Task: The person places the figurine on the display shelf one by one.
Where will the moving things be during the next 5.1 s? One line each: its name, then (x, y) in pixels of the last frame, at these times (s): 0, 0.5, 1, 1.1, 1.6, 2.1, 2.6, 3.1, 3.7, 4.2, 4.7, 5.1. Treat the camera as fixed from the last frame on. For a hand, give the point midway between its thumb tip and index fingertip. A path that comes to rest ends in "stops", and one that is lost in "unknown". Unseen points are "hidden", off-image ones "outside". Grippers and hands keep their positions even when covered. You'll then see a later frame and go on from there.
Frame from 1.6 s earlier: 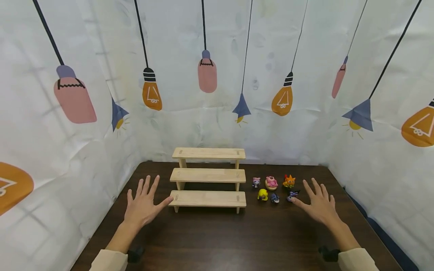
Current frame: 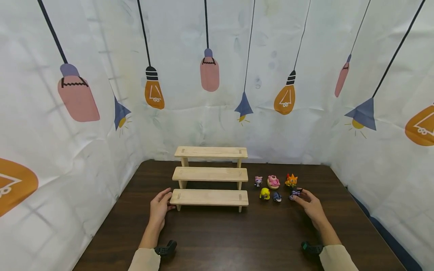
purple and black figurine: (296, 193) (295, 194) (294, 195) (294, 195) (295, 195) (295, 194) (296, 195) (295, 196) (287, 196) (274, 193) (261, 192) (252, 191)
right hand: (291, 194) (290, 193) (290, 193) (291, 193) (291, 193) (293, 192) (295, 192) (294, 193) (286, 192) (273, 190) (258, 190) (248, 189)

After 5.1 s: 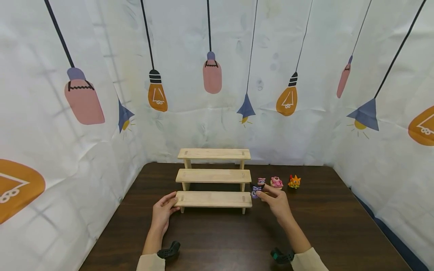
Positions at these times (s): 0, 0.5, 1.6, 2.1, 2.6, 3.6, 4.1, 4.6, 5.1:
purple and black figurine: (256, 192) (244, 186) (213, 172) (203, 171) (198, 171) stops
right hand: (252, 190) (238, 185) (207, 170) (196, 168) (191, 168) (188, 167) (187, 169) (188, 169) (194, 170)

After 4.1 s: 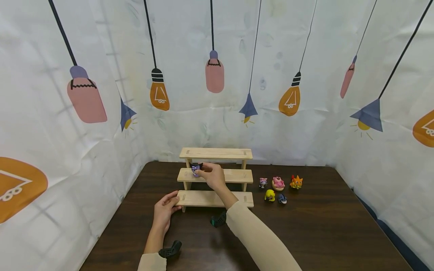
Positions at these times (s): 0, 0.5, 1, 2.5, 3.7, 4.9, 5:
right hand: (189, 168) (190, 168) (195, 170) (277, 185) (278, 195) (276, 198) (275, 197)

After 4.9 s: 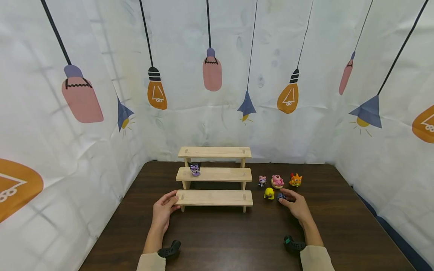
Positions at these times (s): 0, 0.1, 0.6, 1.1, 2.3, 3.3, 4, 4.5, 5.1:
small dark blue figurine: (280, 196) (281, 197) (280, 196) (282, 194) (280, 186) (251, 182) (232, 173) (223, 170) (218, 169)
right hand: (275, 196) (275, 196) (275, 195) (276, 193) (275, 185) (243, 181) (223, 172) (214, 169) (208, 168)

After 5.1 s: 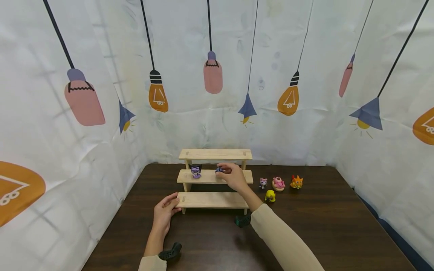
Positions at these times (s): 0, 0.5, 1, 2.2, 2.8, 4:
right hand: (209, 170) (206, 172) (207, 173) (207, 171) (220, 172) (275, 187)

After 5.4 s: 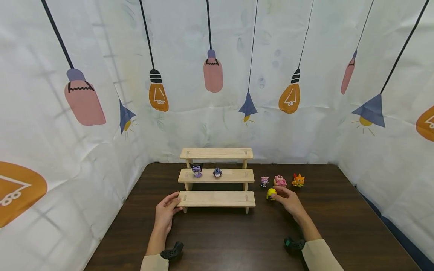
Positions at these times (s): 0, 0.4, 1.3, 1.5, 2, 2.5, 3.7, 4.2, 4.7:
yellow figurine: (271, 194) (271, 194) (272, 194) (272, 193) (271, 193) (269, 188) (255, 172) (247, 171) (242, 170)
right hand: (267, 192) (266, 192) (266, 192) (267, 192) (265, 192) (263, 187) (248, 171) (240, 170) (235, 168)

